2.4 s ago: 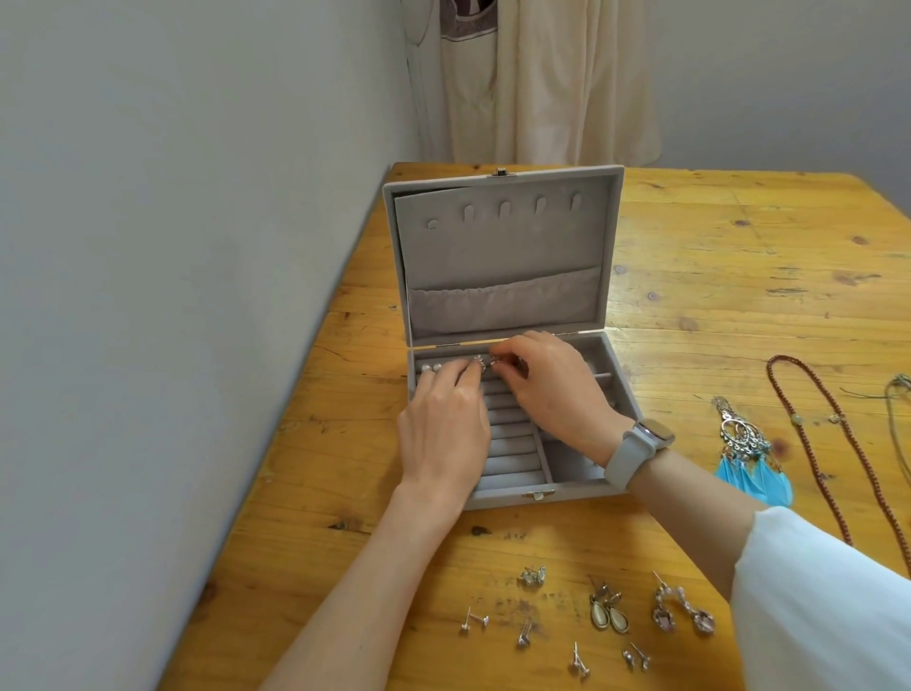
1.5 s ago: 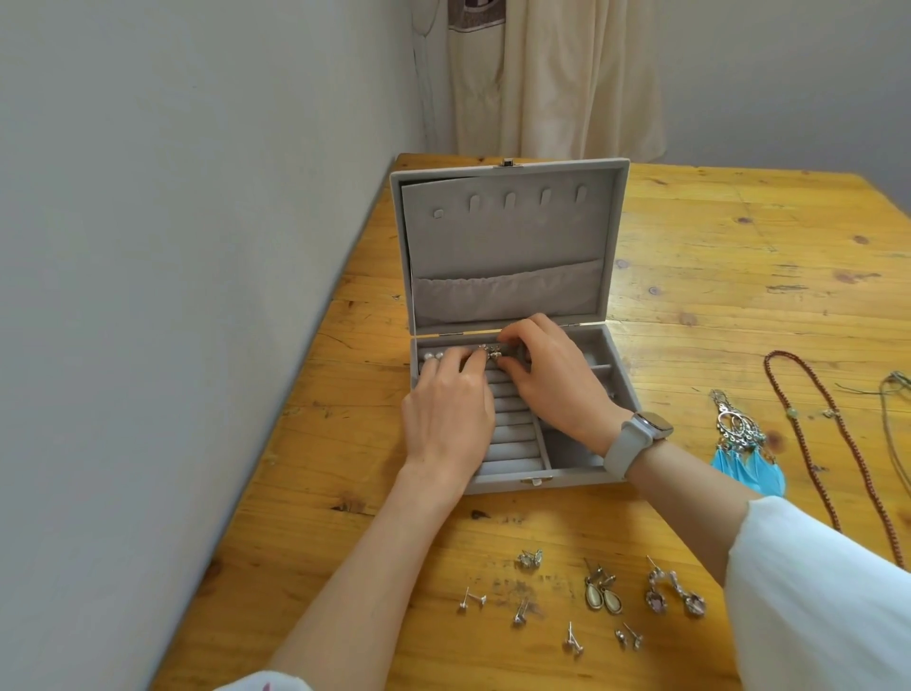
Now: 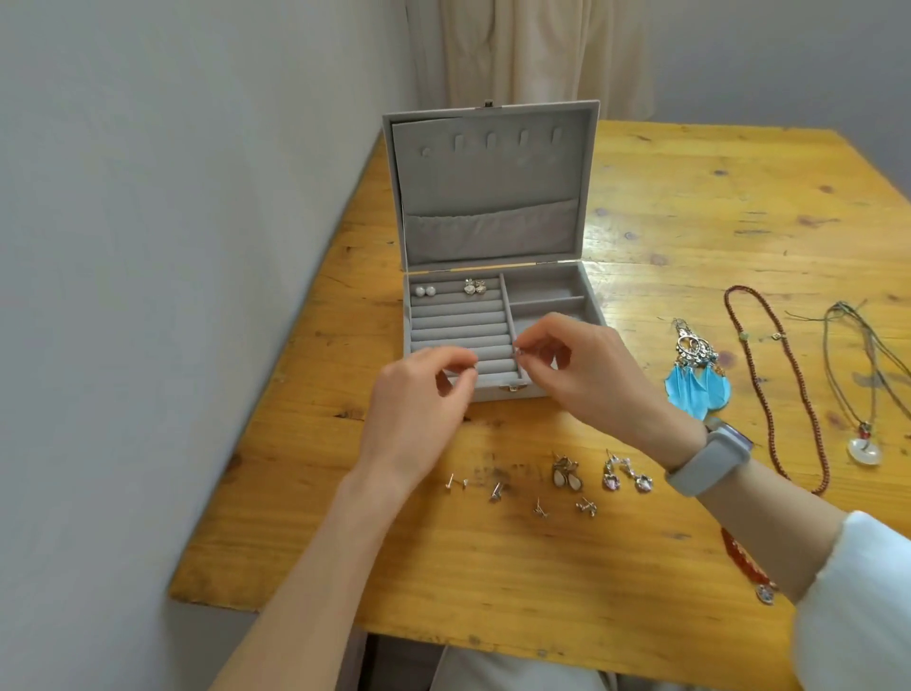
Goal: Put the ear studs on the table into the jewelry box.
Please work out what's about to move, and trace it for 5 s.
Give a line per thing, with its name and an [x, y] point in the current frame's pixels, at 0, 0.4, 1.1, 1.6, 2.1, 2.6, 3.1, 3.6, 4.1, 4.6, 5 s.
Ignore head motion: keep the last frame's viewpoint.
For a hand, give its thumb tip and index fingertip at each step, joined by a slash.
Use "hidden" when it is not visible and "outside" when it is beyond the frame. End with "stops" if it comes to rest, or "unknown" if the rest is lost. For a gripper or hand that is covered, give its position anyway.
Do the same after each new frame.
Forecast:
round crystal stud: [517, 352] [504, 311] [501, 299] [459, 311] stops
cream teardrop earring: [574, 477] [574, 477] [574, 477] [574, 477] [574, 477] [574, 477] [574, 477] [574, 477] [586, 443] [502, 414] [440, 393]
cream teardrop earring: [558, 474] [558, 474] [558, 474] [558, 474] [558, 474] [558, 474] [558, 474] [558, 474] [568, 440] [474, 416] [398, 398]
left hand: [472, 368]/[481, 357] [450, 302]/[453, 297] [447, 324]/[444, 317] [443, 331]/[438, 316] [444, 326]/[444, 317] [449, 326]/[450, 323] [451, 335]/[454, 318] [554, 452]/[558, 436] [566, 441]/[571, 437] [433, 355]/[440, 356] [397, 378]/[403, 378]
right hand: [518, 352]/[511, 345] [508, 312]/[498, 302] [499, 298]/[493, 284] [465, 303]/[460, 298] [463, 305]/[462, 296] [485, 325]/[465, 317] [503, 318]/[481, 306] [579, 459]/[574, 444] [585, 440]/[589, 440] [506, 330]/[493, 328] [435, 370]/[427, 378]

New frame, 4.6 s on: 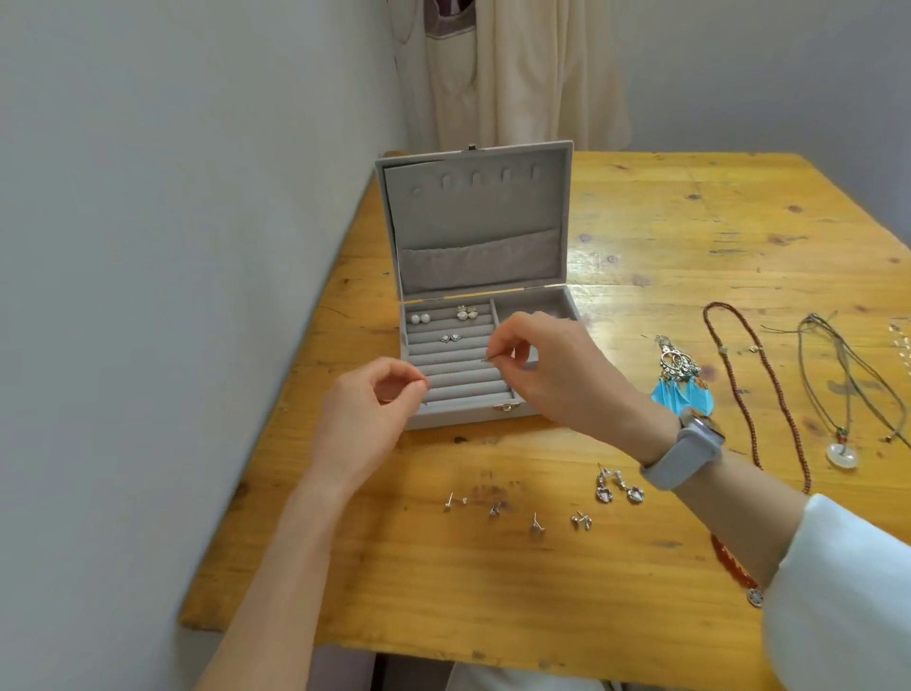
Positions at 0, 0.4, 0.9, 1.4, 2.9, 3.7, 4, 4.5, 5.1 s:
cream teardrop earring: [496, 433] [438, 415] [421, 379] [420, 377] [420, 374] stops
cream teardrop earring: [470, 436] [397, 421] [383, 406] [383, 403] [403, 387] [403, 372] [398, 377] [399, 379] [409, 370]
left hand: [429, 379]/[435, 380] [396, 402]/[401, 402] [383, 386]/[387, 385] [381, 384]/[386, 382] [393, 370]/[398, 370] [395, 356]/[400, 356] [391, 359]/[397, 360] [393, 361]/[399, 361] [407, 356]/[410, 350]
right hand: [496, 352]/[484, 352] [431, 393]/[424, 401] [418, 356]/[410, 364] [412, 356]/[413, 364] [428, 363]/[408, 350] [443, 358]/[423, 351] [433, 368]/[416, 362] [429, 365]/[413, 366] [413, 372]/[409, 371]

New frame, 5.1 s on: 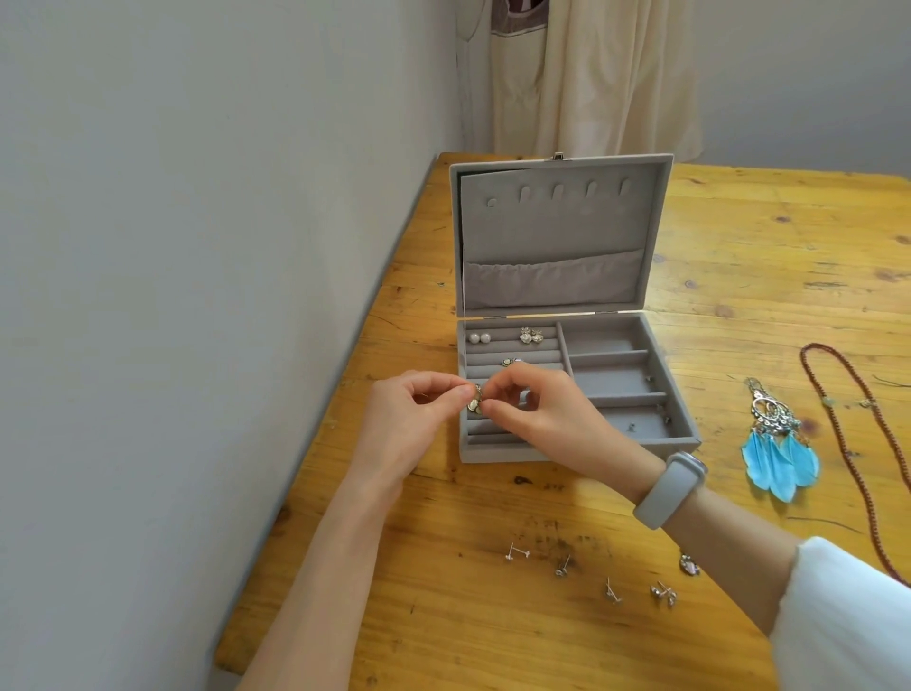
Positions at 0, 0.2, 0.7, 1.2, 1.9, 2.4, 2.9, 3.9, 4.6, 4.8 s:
cream teardrop earring: [474, 400] [476, 399] [499, 392] [505, 399] [496, 418] [490, 404] stops
left hand: [473, 385]/[476, 379] [475, 379]/[479, 374] [474, 410]/[468, 381] [469, 412]/[466, 387] [465, 417]/[466, 396] [486, 431]/[487, 412] [486, 429]/[485, 407] [481, 425]/[480, 402] [658, 518]/[655, 503] [696, 537]/[691, 506]
right hand: [476, 402]/[472, 400] [476, 396]/[476, 402] [500, 382]/[481, 367] [504, 390]/[499, 392] [492, 397]/[485, 399] [481, 380]/[476, 384] [483, 376]/[481, 379] [504, 381]/[484, 374] [691, 538]/[686, 526] [699, 535]/[695, 530]

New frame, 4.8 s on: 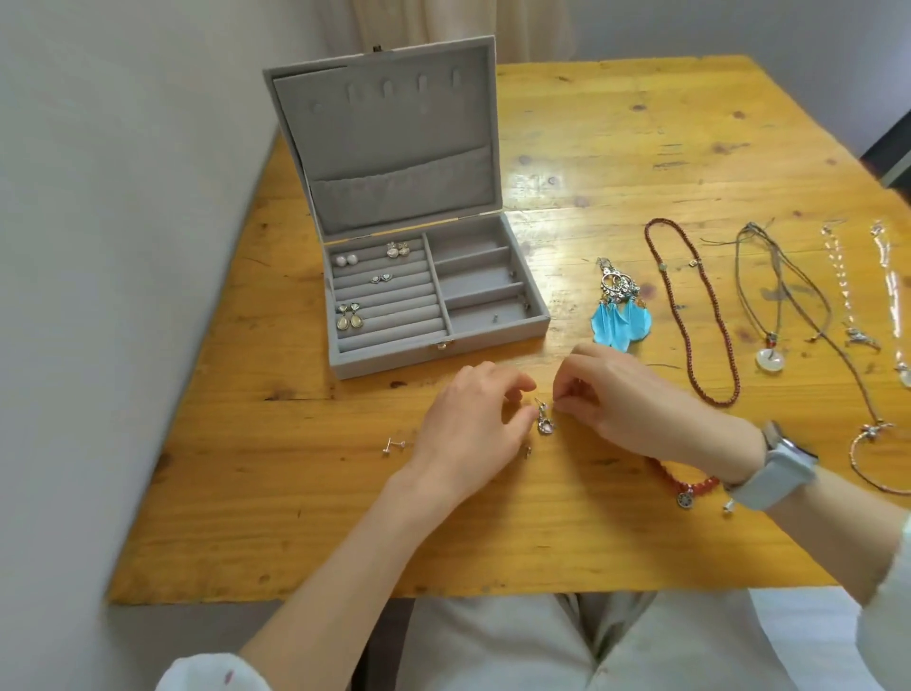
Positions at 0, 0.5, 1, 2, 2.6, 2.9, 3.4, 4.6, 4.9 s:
purple gem drop earring: hidden hidden [433, 395] [410, 312] [411, 311] [411, 310] [410, 308] hidden hidden
purple gem drop earring: [545, 422] [474, 402] [393, 378] [351, 343] [360, 328] [364, 326] [374, 319] [421, 316] [425, 310]
left hand: [542, 396]/[541, 373] [518, 372]/[527, 374] [392, 366]/[402, 353] [349, 331]/[354, 322] [355, 314]/[361, 306] [358, 313]/[363, 305] [365, 308]/[373, 298] [418, 280]/[425, 278] [418, 265]/[429, 266]
right hand: [551, 397]/[549, 394] [543, 320]/[530, 319] [429, 366]/[418, 371] [400, 286]/[394, 292] [406, 282]/[400, 288] [406, 278]/[401, 286] [427, 280]/[403, 279] [468, 305]/[452, 295] [468, 303]/[453, 293]

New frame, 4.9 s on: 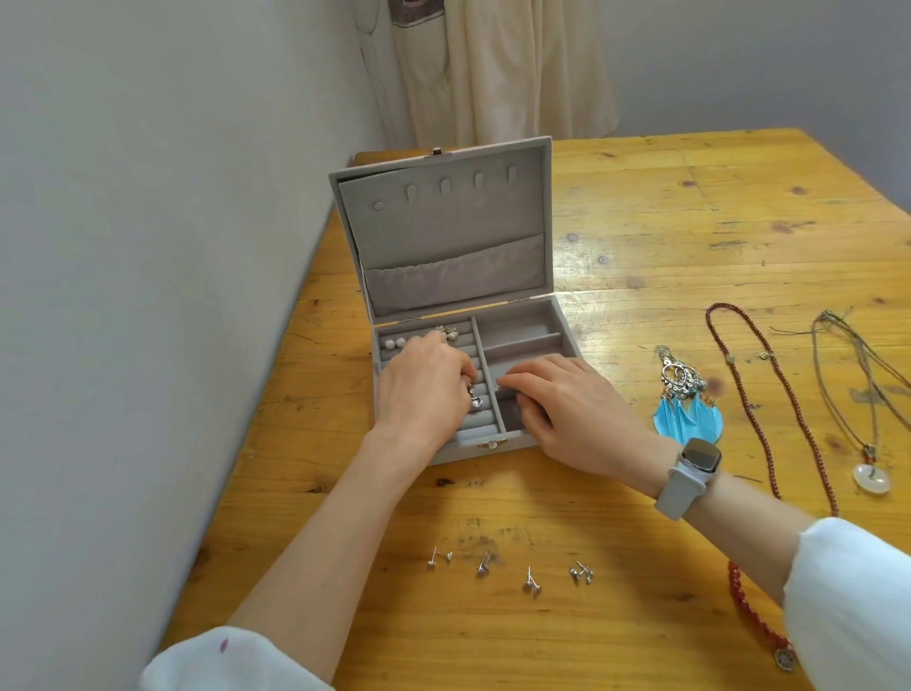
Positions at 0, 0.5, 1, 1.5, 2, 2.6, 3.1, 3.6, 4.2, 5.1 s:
small pearl stud: [431, 561] [431, 561] [431, 561] [431, 561] [433, 554] hidden hidden [436, 418] stops
small pearl stud: [448, 556] [448, 556] [448, 556] [448, 556] [448, 553] [469, 417] [477, 396] [471, 393] [437, 417] [441, 416]
left hand: [468, 356]/[479, 354] [430, 405]/[439, 379] [442, 403]/[452, 370] [418, 512]/[425, 500] [440, 562]/[432, 547] [410, 429]/[416, 419] [430, 413]/[439, 407] [421, 422]/[433, 399] [418, 432]/[424, 417] [421, 435]/[429, 419]
right hand: [520, 397]/[502, 380] [499, 393]/[475, 370] [495, 397]/[469, 371] [465, 528]/[459, 518] [451, 542]/[453, 540] [472, 414]/[468, 418] [478, 392]/[474, 397] [476, 394]/[469, 392] [442, 410]/[441, 409] [447, 414]/[440, 407]

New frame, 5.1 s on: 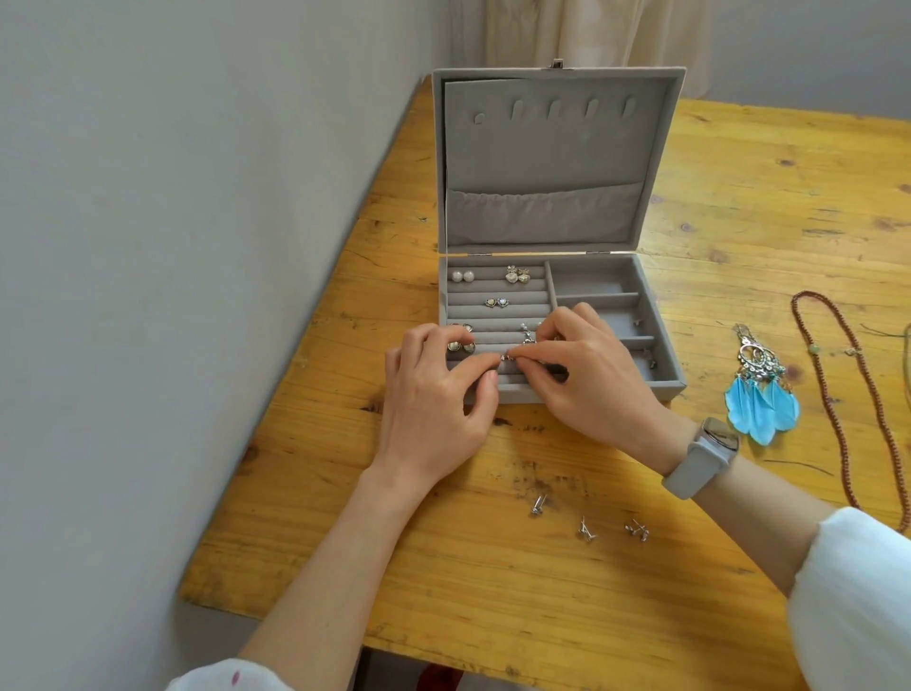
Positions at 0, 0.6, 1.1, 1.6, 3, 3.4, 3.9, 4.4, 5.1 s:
small dark silver stud: [535, 509] [535, 509] [535, 509] [536, 509] [466, 364] [464, 375] [464, 375] hidden hidden
small dark silver stud: [541, 506] [541, 506] [541, 506] [549, 495] [547, 363] [523, 349] [474, 372] stops
left hand: [488, 371]/[492, 358] [490, 375]/[492, 355] [538, 522]/[531, 500] [552, 522]/[536, 498] [464, 360]/[464, 356] [469, 392]/[464, 355] [453, 396]/[445, 354] [453, 399]/[444, 354] [454, 408]/[453, 376]
right hand: [517, 354]/[506, 348] [548, 365]/[521, 364] [556, 525]/[557, 502] [550, 494]/[552, 494] [546, 362]/[544, 357] [523, 348]/[519, 347] [476, 363]/[467, 365] [464, 359]/[462, 360] [511, 394]/[483, 375]

